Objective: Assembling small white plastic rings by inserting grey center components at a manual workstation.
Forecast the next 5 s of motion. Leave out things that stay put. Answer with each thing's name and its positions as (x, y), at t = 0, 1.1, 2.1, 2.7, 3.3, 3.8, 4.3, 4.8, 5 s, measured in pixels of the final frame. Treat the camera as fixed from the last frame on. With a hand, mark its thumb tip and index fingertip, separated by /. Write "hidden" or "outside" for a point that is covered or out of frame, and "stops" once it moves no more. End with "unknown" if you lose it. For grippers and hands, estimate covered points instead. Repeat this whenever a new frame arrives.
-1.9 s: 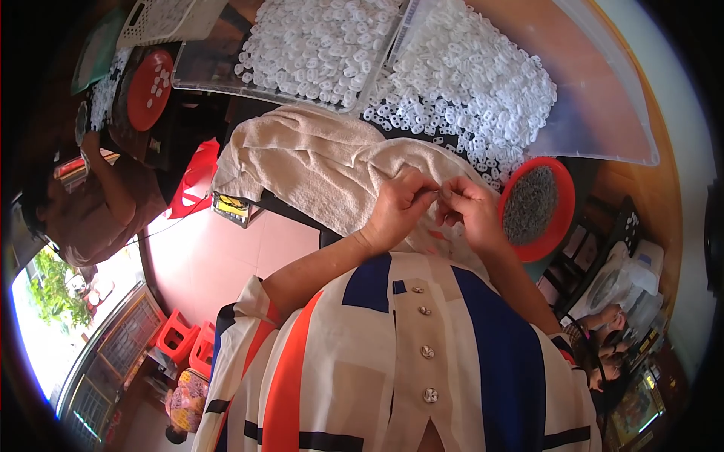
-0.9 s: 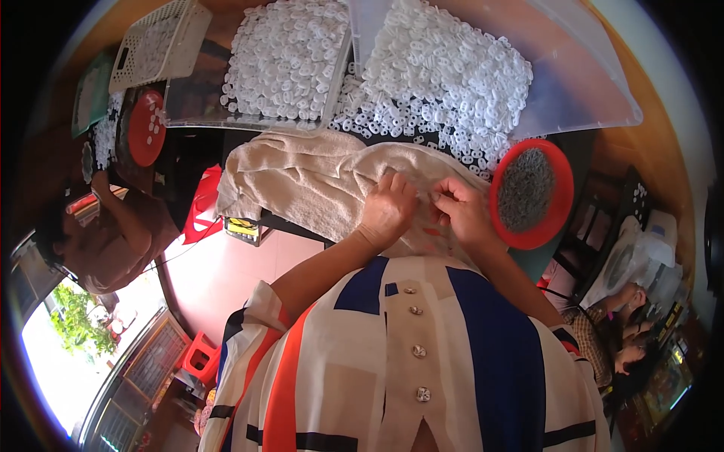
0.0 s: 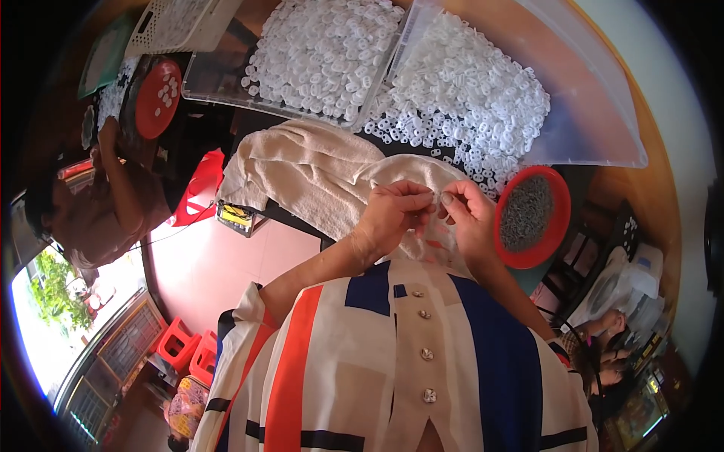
small white plastic insert: (436, 198) (428, 197) (404, 176) stops
white plastic ring: hidden hidden hidden hidden hidden (423, 150) (425, 176) (426, 180) (425, 172)
left hand: (428, 194)/(429, 196) (424, 196)/(422, 197) (400, 176)/(399, 177) stops
right hand: (444, 196)/(443, 196) (444, 195)/(443, 192) (429, 138)/(430, 131) (432, 139)/(432, 134) (434, 142)/(425, 135) (431, 149)/(429, 145) (446, 182)/(439, 175) (435, 178)/(433, 173) (426, 170)/(427, 179)

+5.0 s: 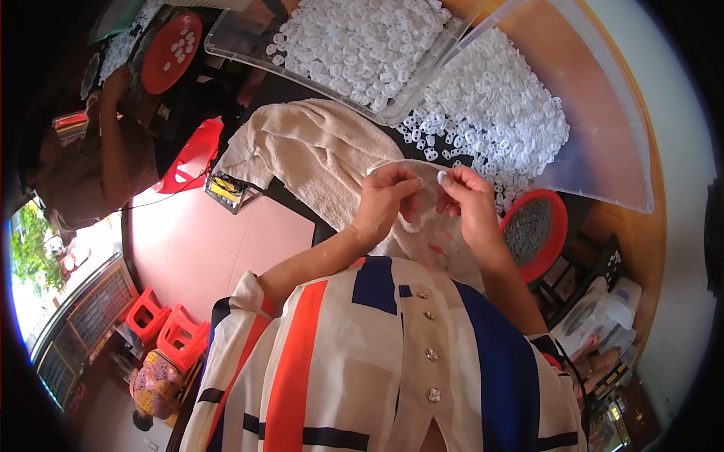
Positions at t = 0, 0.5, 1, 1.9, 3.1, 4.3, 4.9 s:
white plastic ring: (442, 177) (437, 181) (435, 184) (435, 186) (441, 190) (437, 190) (401, 203)
left hand: (417, 181)/(417, 183) (422, 183)/(421, 186) (420, 185)/(419, 187) (424, 190)/(422, 191) (419, 189)/(419, 193) (421, 184)/(423, 188) (396, 153)/(425, 170)
right hand: (444, 176)/(443, 184) (443, 181)/(439, 188) (439, 185)/(435, 190) (440, 189)/(437, 190) (448, 188)/(441, 192) (441, 188)/(434, 192) (409, 201)/(405, 209)

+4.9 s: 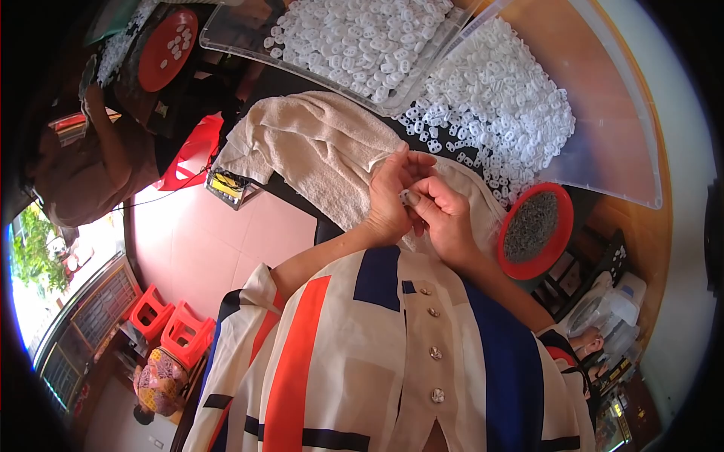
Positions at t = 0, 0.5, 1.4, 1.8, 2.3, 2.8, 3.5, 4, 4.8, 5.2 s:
small white plastic insert: hidden hidden hidden hidden hidden (428, 177) (420, 178) (441, 199) hidden hidden
left hand: (398, 145)/(427, 163) (405, 147)/(434, 157) (403, 173)/(404, 172) (433, 151)/(433, 140) (430, 149)/(430, 148) (423, 173)/(423, 175) (419, 182)/(419, 180) (438, 200)/(433, 209) (433, 150)/(427, 144) (427, 152)/(424, 145)
right hand: (412, 194)/(408, 202) (412, 194)/(410, 202) (475, 97)/(476, 77) (468, 203)/(469, 199) (450, 198)/(447, 187) (453, 191)/(450, 183) (466, 185)/(467, 185) (450, 205)/(445, 194) (456, 182)/(455, 182) (450, 181)/(449, 183)

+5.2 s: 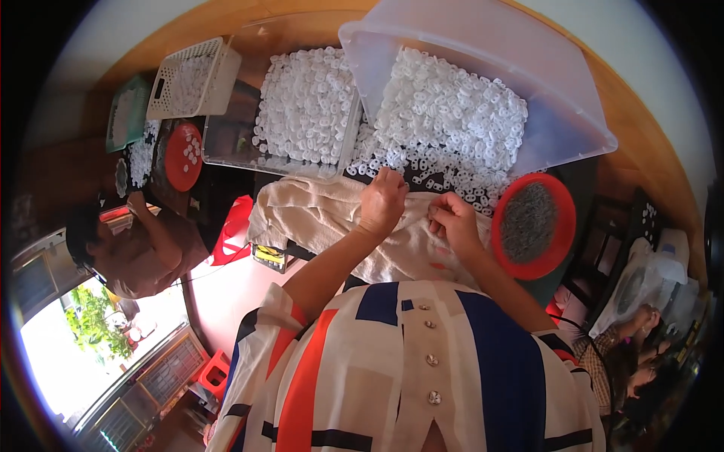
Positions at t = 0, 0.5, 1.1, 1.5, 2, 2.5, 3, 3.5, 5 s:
white plastic ring: hidden hidden (416, 199) (407, 200) (414, 209) (411, 209) (407, 211) (402, 211) (396, 224)
left hand: (406, 188)/(399, 184) (411, 193)/(407, 190) (414, 206)/(410, 202) (402, 205)/(405, 205) (304, 277)/(333, 278) (299, 282)/(322, 290) (402, 220)/(403, 223) (400, 211)/(405, 212) (384, 226)/(387, 227)
right hand: (432, 207)/(432, 209) (439, 202)/(438, 202) (422, 193)/(422, 190) (419, 196)/(419, 190) (427, 202)/(428, 200) (421, 203)/(421, 201) (418, 205)/(418, 201) (413, 210)/(414, 206) (410, 219)/(406, 216)

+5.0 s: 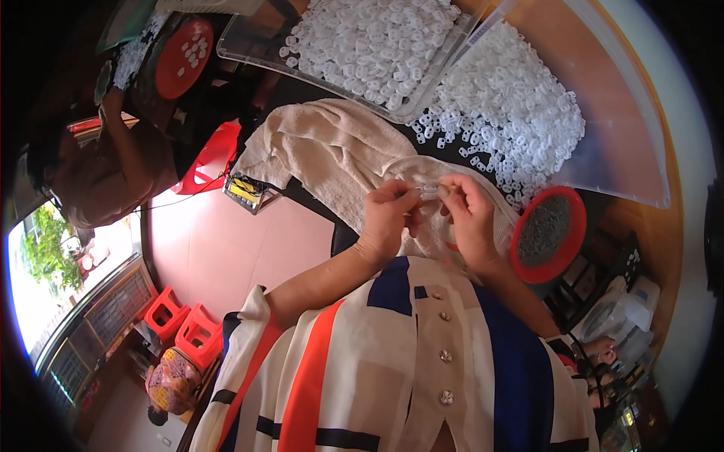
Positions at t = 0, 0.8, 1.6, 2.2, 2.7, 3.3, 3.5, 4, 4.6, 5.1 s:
small white plastic insert: (422, 194) (420, 197) (406, 195) (409, 200) (409, 201) (409, 199) (409, 199) (410, 200) (413, 193) (426, 180)
white plastic ring: (432, 193) (425, 195) (430, 189) (445, 175) stops
left hand: (416, 191)/(418, 194) (415, 200)/(416, 205) (403, 195)/(403, 198) stops
right hand: (446, 192)/(444, 187) (437, 197)/(434, 193) (441, 187)/(436, 181) (464, 186)/(459, 182) (453, 178)/(446, 171) (451, 178)/(443, 173) (457, 178)/(449, 171) (454, 176)/(446, 171) (463, 184)/(460, 178) (445, 176)/(444, 179)

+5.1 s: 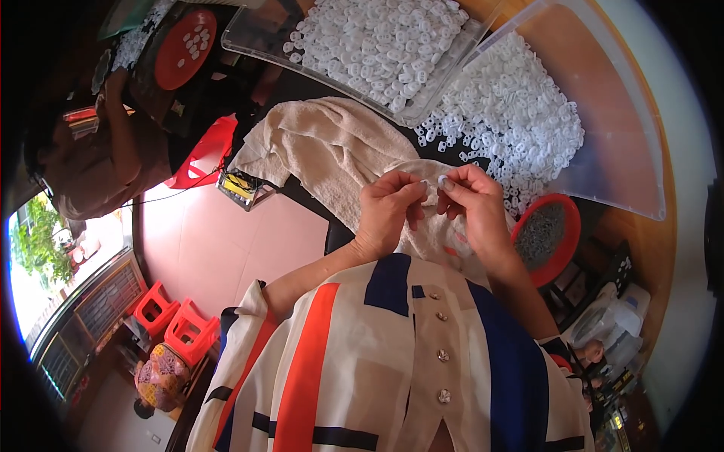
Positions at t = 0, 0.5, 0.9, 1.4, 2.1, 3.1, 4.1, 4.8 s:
white plastic ring: (442, 181) (437, 184) (437, 183) (430, 189) (432, 181) hidden hidden hidden
left hand: (421, 185)/(422, 187) (427, 188)/(427, 188) (430, 185)/(430, 187) (422, 181)/(437, 179) (423, 177)/(446, 163) (389, 171)/(403, 162) (437, 212)/(441, 203) (451, 207)/(453, 216)
right hand: (446, 180)/(445, 184) (442, 184)/(440, 187) (444, 184)/(440, 192) (437, 188)/(433, 198) (437, 179)/(436, 191) (469, 88)/(467, 76) (478, 217)/(475, 211) (467, 218)/(466, 211)

